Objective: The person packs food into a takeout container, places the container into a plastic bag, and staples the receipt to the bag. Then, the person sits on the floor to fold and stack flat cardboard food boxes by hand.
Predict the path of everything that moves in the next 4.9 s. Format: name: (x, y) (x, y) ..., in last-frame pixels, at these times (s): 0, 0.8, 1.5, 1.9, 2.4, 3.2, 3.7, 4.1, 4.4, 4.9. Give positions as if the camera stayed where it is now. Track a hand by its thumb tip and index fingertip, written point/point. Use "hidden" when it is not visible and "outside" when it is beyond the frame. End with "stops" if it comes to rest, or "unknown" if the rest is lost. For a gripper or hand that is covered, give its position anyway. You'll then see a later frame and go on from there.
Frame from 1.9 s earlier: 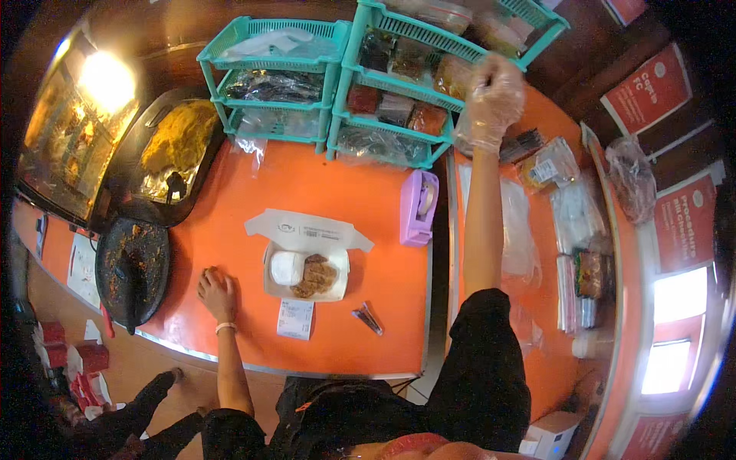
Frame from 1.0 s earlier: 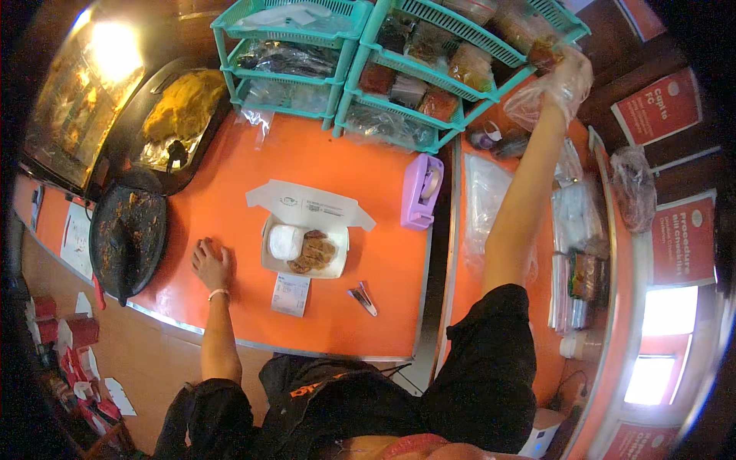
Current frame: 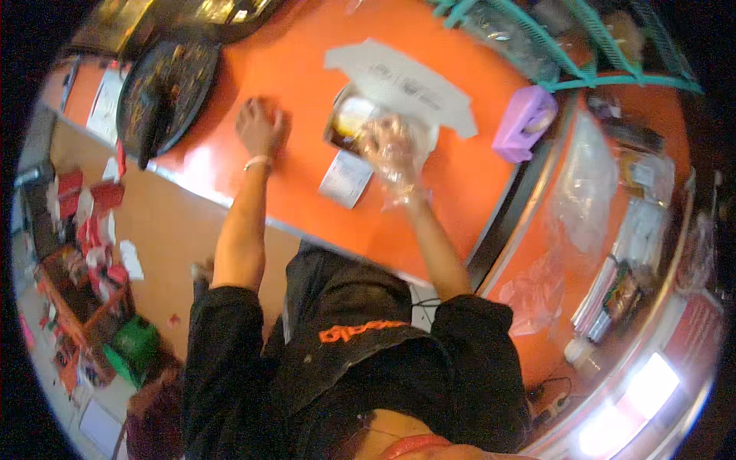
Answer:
small packet of green garnish: hidden hidden hidden (541, 65) (350, 125) (342, 125) stops
black mesh food cover: (213, 14) (213, 14) (213, 14) (213, 14) (213, 14) outside outside outside outside hidden
small black-handled scoop: (241, 5) (241, 5) (241, 5) (241, 5) (241, 5) (241, 5) (241, 5) outside outside (256, 23)
portion of yellow chips: hidden hidden hidden hidden hidden hidden hidden hidden outside (267, 12)
left hand: (278, 111)/(261, 101) (274, 112)/(259, 101) (276, 113)/(261, 101) (276, 111)/(261, 99) (275, 110)/(260, 98) outside outside outside outside outside
right hand: (368, 137)/(366, 126) (495, 36)/(495, 36) (494, 38)/(497, 38) (551, 74)/(548, 75) (373, 120)/(380, 117) (255, 36)/(270, 33) outside outside outside (253, 12)/(251, 22)

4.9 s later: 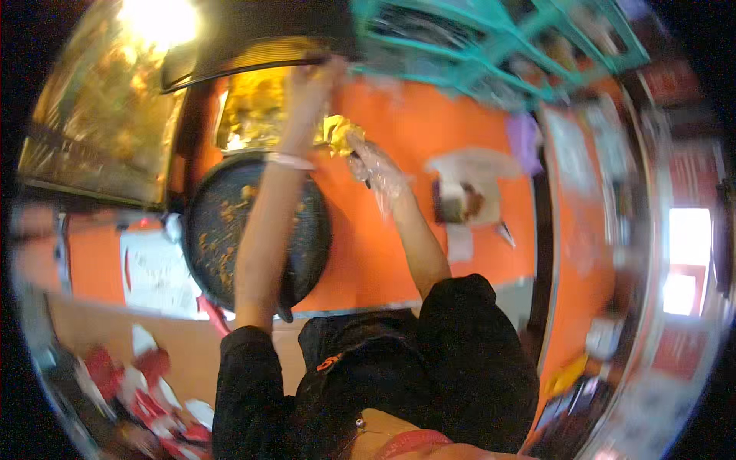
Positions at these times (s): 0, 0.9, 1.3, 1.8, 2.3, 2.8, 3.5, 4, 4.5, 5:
orange cardboard takeout box: (467, 193) (467, 193) (467, 193) (467, 193) (467, 193) (467, 193) (467, 193) (467, 193) (467, 193) (477, 204)
black mesh food cover: (259, 40) (269, 49) (267, 46) (272, 102) stops
small black-handled scoop: (351, 147) (490, 198) (321, 120) (289, 129) stops
portion of yellow chips: (338, 133) (479, 194) (483, 201) stops
left hand: (340, 61)/(338, 57) (340, 79)/(336, 68) (335, 75)/(334, 67) (312, 159)/(310, 165) (327, 208)/(311, 190) (132, 227)/(124, 225) (54, 203)/(39, 212) (61, 221)/(44, 232) (285, 161)/(239, 145) (442, 193)/(453, 181)
right hand: (356, 138)/(351, 148) (485, 207)/(510, 197) (324, 132)/(336, 111) (378, 200)/(382, 187) (324, 202)/(327, 184) (282, 343)/(229, 306) (343, 278)/(327, 236) (366, 294)/(350, 263) (506, 171)/(525, 162) (502, 194)/(501, 188)

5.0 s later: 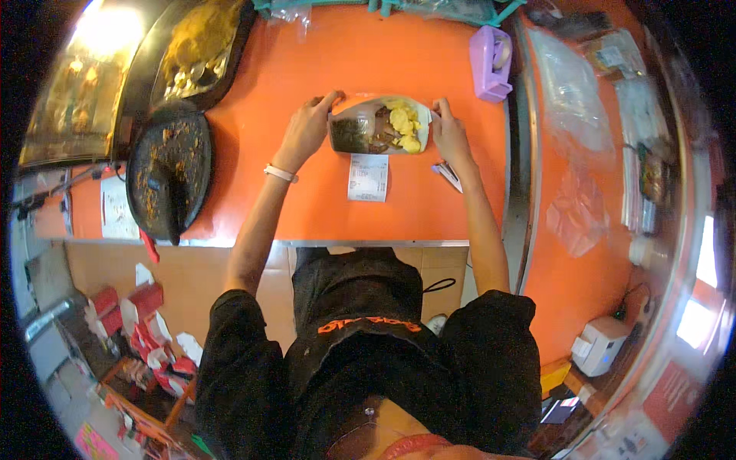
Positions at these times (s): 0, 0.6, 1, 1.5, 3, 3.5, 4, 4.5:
orange cardboard takeout box: (379, 124) (381, 134) (383, 140) (379, 144) (384, 142) (379, 138) (378, 135) (379, 128)
left hand: (327, 112)/(340, 96) (350, 152)/(344, 118) (354, 138)/(337, 127) (344, 124)/(333, 126) (355, 175)/(379, 149) (346, 165)/(370, 152) (349, 164)/(371, 150) (367, 164)/(386, 135)
right hand: (436, 116)/(434, 107) (416, 157)/(431, 118) (408, 140)/(429, 119) (411, 128)/(421, 127) (412, 173)/(393, 157) (410, 172)/(393, 154) (409, 171)/(395, 150) (565, 210)/(587, 218)

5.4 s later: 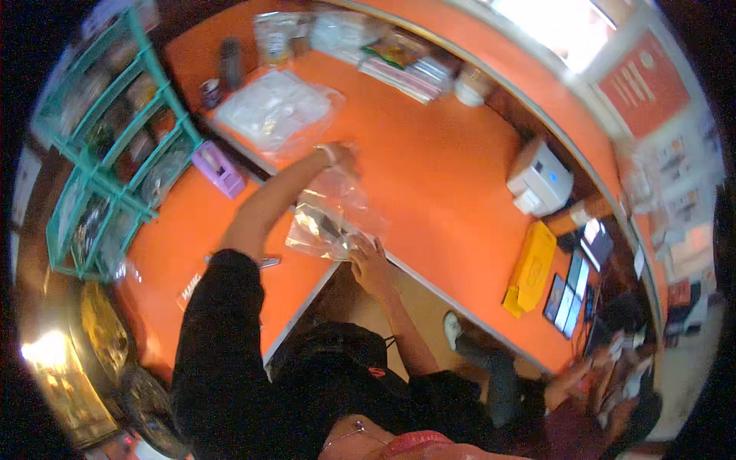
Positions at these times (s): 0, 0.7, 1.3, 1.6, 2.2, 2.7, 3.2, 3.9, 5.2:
clear plastic carrier bag: (333, 219) (334, 257) (254, 394) outside hidden outside outside outside (175, 385)
left hand: (352, 174)/(349, 159) (312, 246)/(311, 221) (285, 387)/(259, 359) (194, 429)/(181, 425) outside outside outside/(145, 459) (180, 446)/(163, 440) (217, 370)/(196, 361)
right hand: (355, 264)/(353, 258) (335, 268)/(339, 259) (278, 377)/(275, 369) (247, 423)/(239, 418) outside (211, 456)/(206, 443) outside (198, 402)/(190, 388) (238, 352)/(216, 342)

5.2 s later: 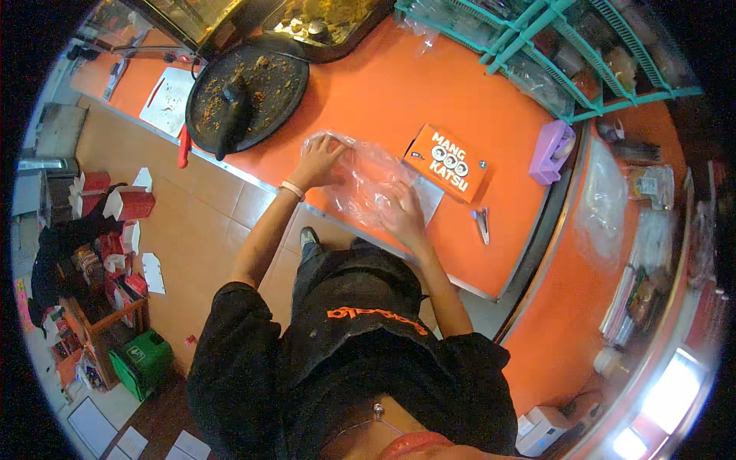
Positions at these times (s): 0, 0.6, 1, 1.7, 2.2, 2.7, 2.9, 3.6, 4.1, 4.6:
orange cardboard takeout box: (446, 162) (460, 156) (359, 175) (361, 188) (369, 183) (357, 178) stops
clear plastic carrier bag: (362, 182) (330, 205) (330, 205) (284, 238) (357, 201) (294, 250) (341, 253) (420, 116) (381, 89) (374, 87)
left hand: (342, 178)/(345, 149) (447, 135)/(427, 121) (342, 161)/(336, 140) (341, 139)/(334, 123) (372, 194)/(378, 177) (308, 85)/(316, 46) (298, 105)/(313, 65) (313, 151)/(317, 104) (307, 136)/(304, 99) (314, 137)/(310, 100)
right hand: (383, 213)/(391, 186) (465, 166)/(501, 159) (371, 203)/(409, 169) (356, 197)/(357, 174) (437, 197)/(453, 183) (487, 175)/(506, 152) (483, 183)/(496, 171) outside outside outside

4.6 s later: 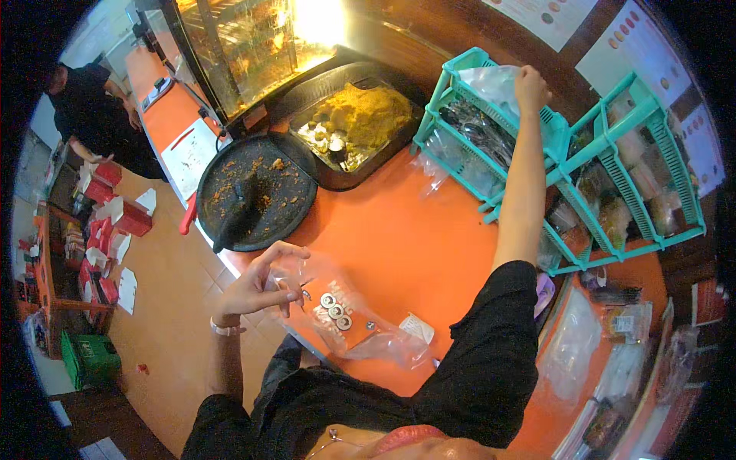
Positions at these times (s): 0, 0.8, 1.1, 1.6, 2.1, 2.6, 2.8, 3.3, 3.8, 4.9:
clear plastic carrier bag: (345, 313) (202, 377) (186, 374) (205, 375) (199, 359) (204, 351) (208, 351) (217, 347) (238, 348) (290, 353)
thin translucent white plastic packet: (492, 83) (324, 307) (319, 291) hidden hidden hidden hidden hidden hidden hidden
left hand: (298, 295)/(303, 256) (318, 280)/(332, 244) (288, 291)/(307, 262) (304, 301)/(322, 268) (293, 286)/(311, 257) (300, 278)/(313, 254) (297, 282)/(315, 255) (302, 273)/(317, 241) (291, 250)/(306, 216) (303, 383)/(339, 374)
right hand: (519, 73)/(520, 75) (296, 267)/(293, 260) (312, 310)/(307, 296) (325, 299)/(331, 279) (314, 300)/(318, 286) (301, 289)/(307, 277) (295, 287)/(303, 276) (311, 283)/(320, 274) (381, 393)/(402, 373) (332, 330)/(361, 321)

